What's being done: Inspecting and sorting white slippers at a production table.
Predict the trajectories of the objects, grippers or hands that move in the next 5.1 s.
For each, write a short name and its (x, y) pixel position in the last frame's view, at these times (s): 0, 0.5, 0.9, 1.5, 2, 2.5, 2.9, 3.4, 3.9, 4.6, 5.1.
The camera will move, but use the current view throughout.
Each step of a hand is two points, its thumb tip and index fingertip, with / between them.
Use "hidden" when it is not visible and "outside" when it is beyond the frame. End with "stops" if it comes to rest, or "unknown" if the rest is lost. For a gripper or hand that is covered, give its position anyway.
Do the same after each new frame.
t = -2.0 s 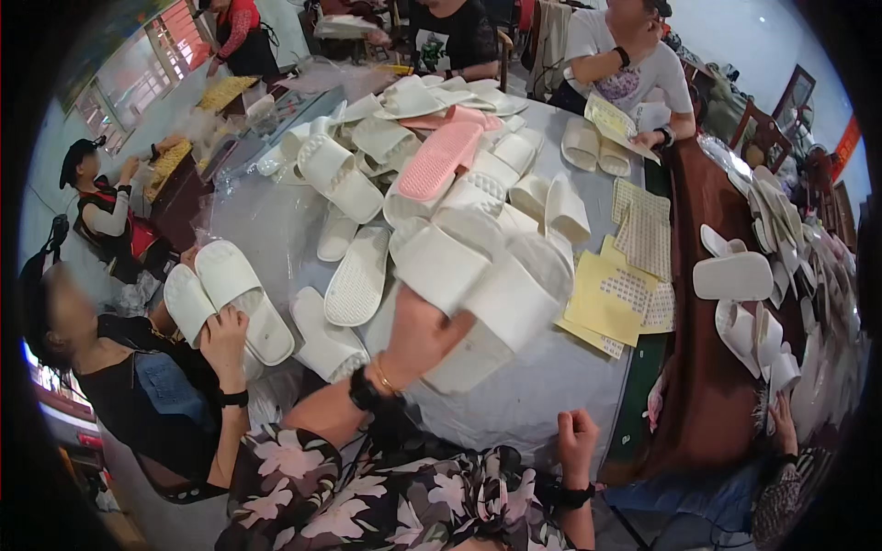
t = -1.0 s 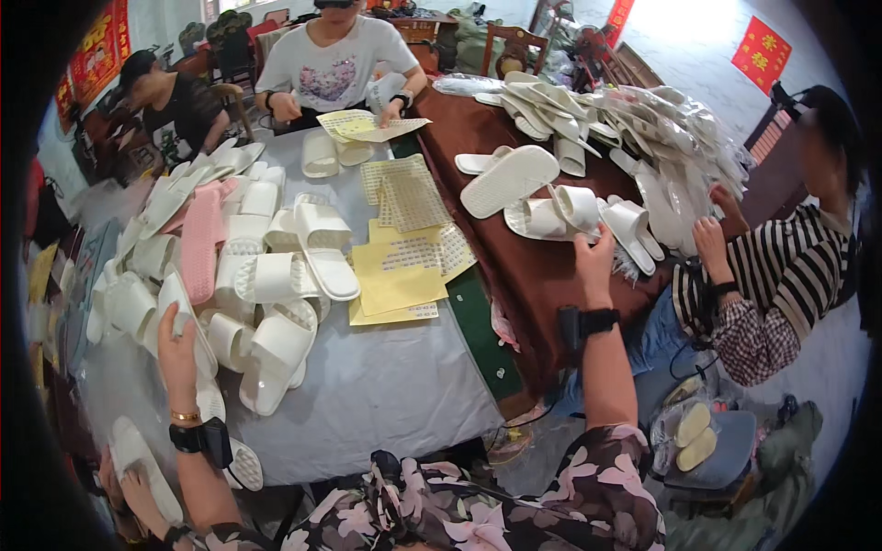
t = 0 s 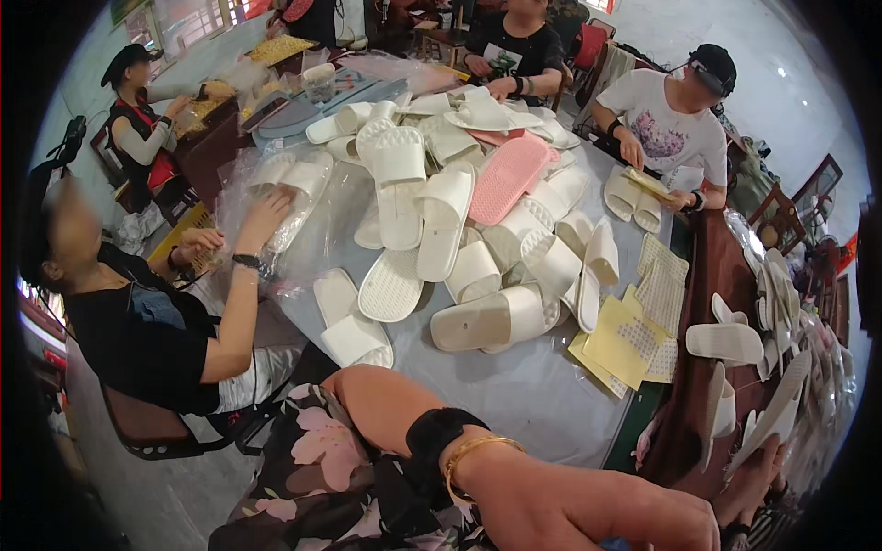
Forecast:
pair of white slippers: (747, 410) (693, 420) (660, 415) (622, 411) (538, 410) (540, 411) (557, 422) (546, 415) (541, 397) stops
left hand: outside outside outside (540, 372)/(547, 376) (485, 358)/(486, 357) (514, 383)/(527, 355) (546, 400)/(558, 384) (519, 441)/(530, 417) (531, 423)/(527, 393) (527, 446)/(549, 434) (521, 448)/(542, 446)
right hand: (746, 445)/(747, 439) (692, 465)/(700, 453) (647, 460)/(656, 449) (612, 457)/(618, 444) (561, 435)/(565, 424) (582, 413)/(584, 411) (584, 442)/(590, 436) (572, 445)/(580, 439) (566, 433)/(581, 418) (575, 425)/(579, 413) (607, 414)/(609, 405)

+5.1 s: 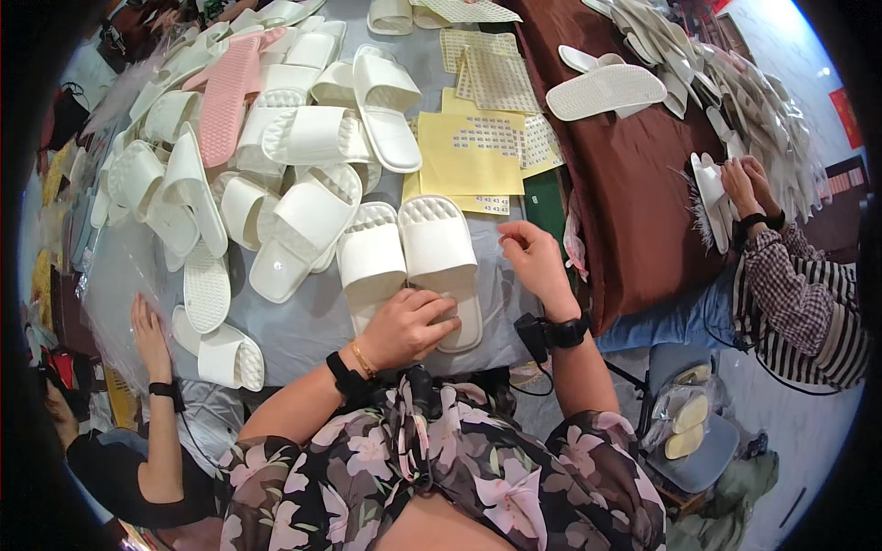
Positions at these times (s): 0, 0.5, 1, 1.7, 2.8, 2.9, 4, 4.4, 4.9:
small size sticker: hidden hidden hidden hidden hidden hidden (489, 151) (473, 309) (459, 317)
right hand: (507, 240)/(504, 228) (499, 206)/(494, 197) (482, 159)/(478, 151) (471, 147)/(473, 145) (472, 153)/(472, 146) (472, 153)/(472, 146) (486, 160)/(488, 151) (488, 311)/(477, 303) (476, 327)/(463, 319)

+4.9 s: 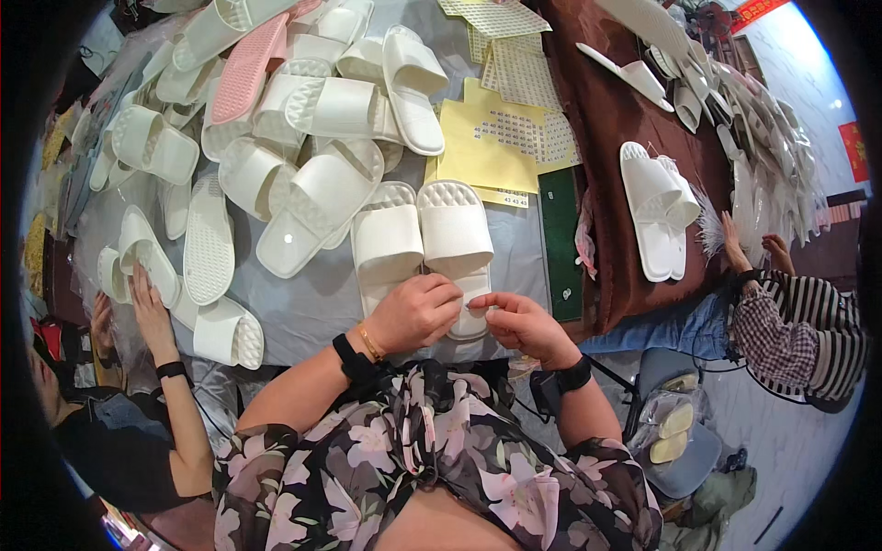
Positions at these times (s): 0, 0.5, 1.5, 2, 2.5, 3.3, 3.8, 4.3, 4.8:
pair of white slippers: (423, 258) (423, 258) (425, 255) (376, 230) (212, 101) (198, 126) stops
pair of white slippers: (657, 208) (657, 208) (657, 208) (657, 208) (657, 208) (619, 204) (461, 252) (439, 265) (431, 263)
left hand: (453, 318)/(455, 308) (448, 321)/(465, 309) (451, 301)/(437, 261) (390, 291)/(362, 234) (209, 131)/(197, 116) (255, 174)/(249, 145) (395, 257)/(383, 212) (434, 311)/(450, 288) (464, 320)/(475, 302)
right hand: (486, 315)/(472, 307) (493, 306)/(482, 294) (497, 297)/(490, 272) (511, 286)/(503, 274) (637, 259)/(635, 249) (633, 225)/(628, 206) (465, 290)/(473, 252) (508, 290)/(515, 265) (493, 301)/(497, 280)

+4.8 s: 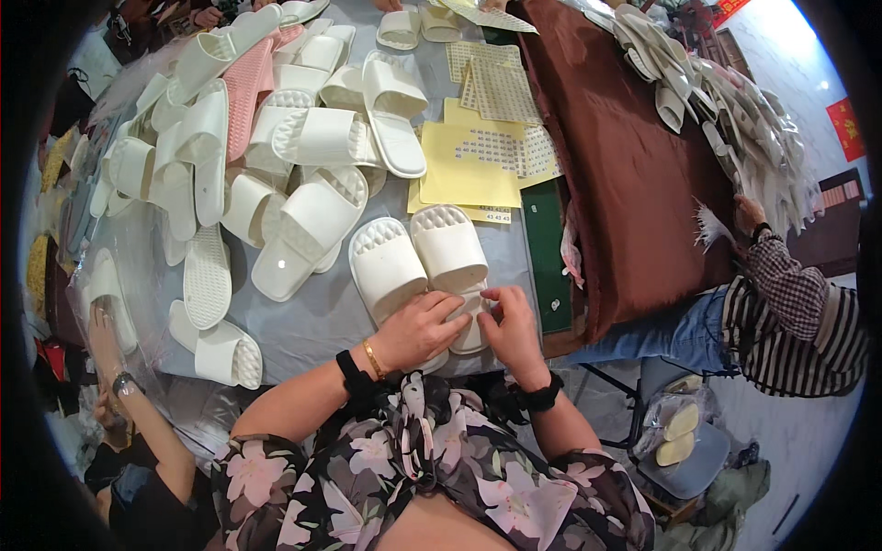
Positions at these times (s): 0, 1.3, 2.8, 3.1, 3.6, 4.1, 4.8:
right hand: (483, 316)/(486, 296) (529, 309)/(528, 307) (558, 302)/(560, 308) (559, 301)/(567, 303) (555, 298)/(561, 302) (401, 331)/(412, 316) (403, 314)/(416, 317)

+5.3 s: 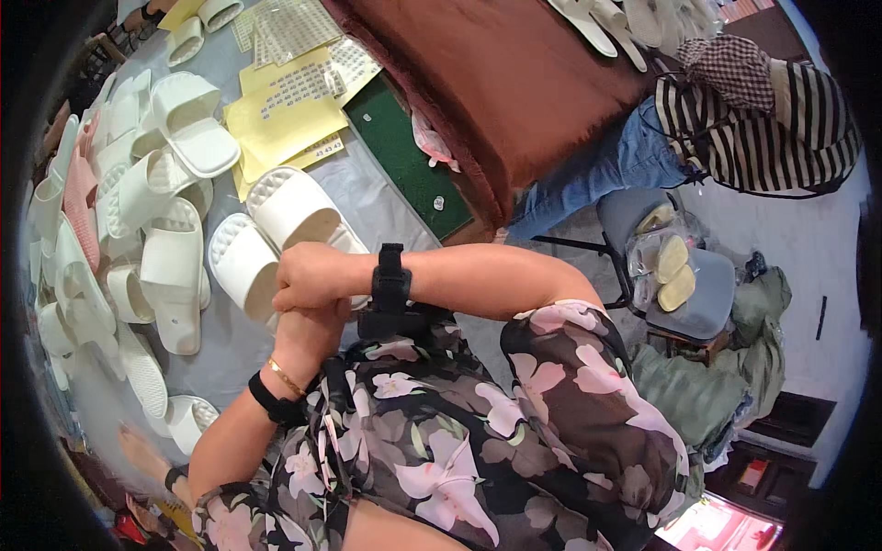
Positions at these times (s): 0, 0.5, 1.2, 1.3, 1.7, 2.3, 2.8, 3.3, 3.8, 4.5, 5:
small size sticker: hidden hidden hidden hidden hidden hidden hidden hidden (287, 114) (343, 263) (334, 260)
left hand: (333, 308)/(336, 293) (334, 309)/(338, 271) (358, 310)/(341, 279) (359, 310)/(341, 279) (359, 311)/(341, 279) (360, 309)/(341, 278) (362, 307)/(343, 277) (362, 307)/(343, 278) (362, 308)/(341, 276) (358, 311)/(338, 285) (357, 307)/(332, 274)
right hand: (280, 302)/(297, 295) (295, 221)/(309, 224) (339, 151)/(337, 147) (336, 153)/(336, 150) (336, 155)/(338, 153) (287, 119)/(286, 114) (292, 115)/(287, 112) (291, 118)/(287, 113) (291, 123)/(288, 117) (362, 269)/(352, 262) (354, 271)/(344, 260)

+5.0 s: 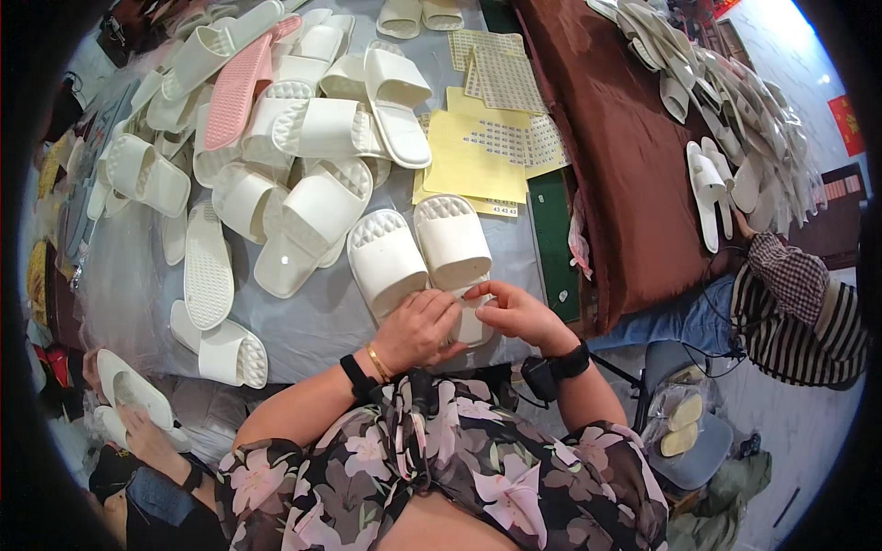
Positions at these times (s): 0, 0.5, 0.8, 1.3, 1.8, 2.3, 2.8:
pair of white slippers: (422, 271) (422, 271) (422, 271) (426, 269) (423, 268) (380, 260) (194, 150)
left hand: (460, 342)/(458, 307) (459, 343)/(463, 300) (459, 342)/(464, 298) (453, 322)/(448, 286) (464, 305)/(430, 271) (385, 313)/(361, 255) (223, 160)/(206, 155)
right hand: (478, 315)/(468, 300) (485, 305)/(476, 291) (499, 291)/(492, 277) (494, 296)/(490, 268) (499, 296)/(489, 280) (509, 282)/(501, 278) (508, 283)/(500, 281)

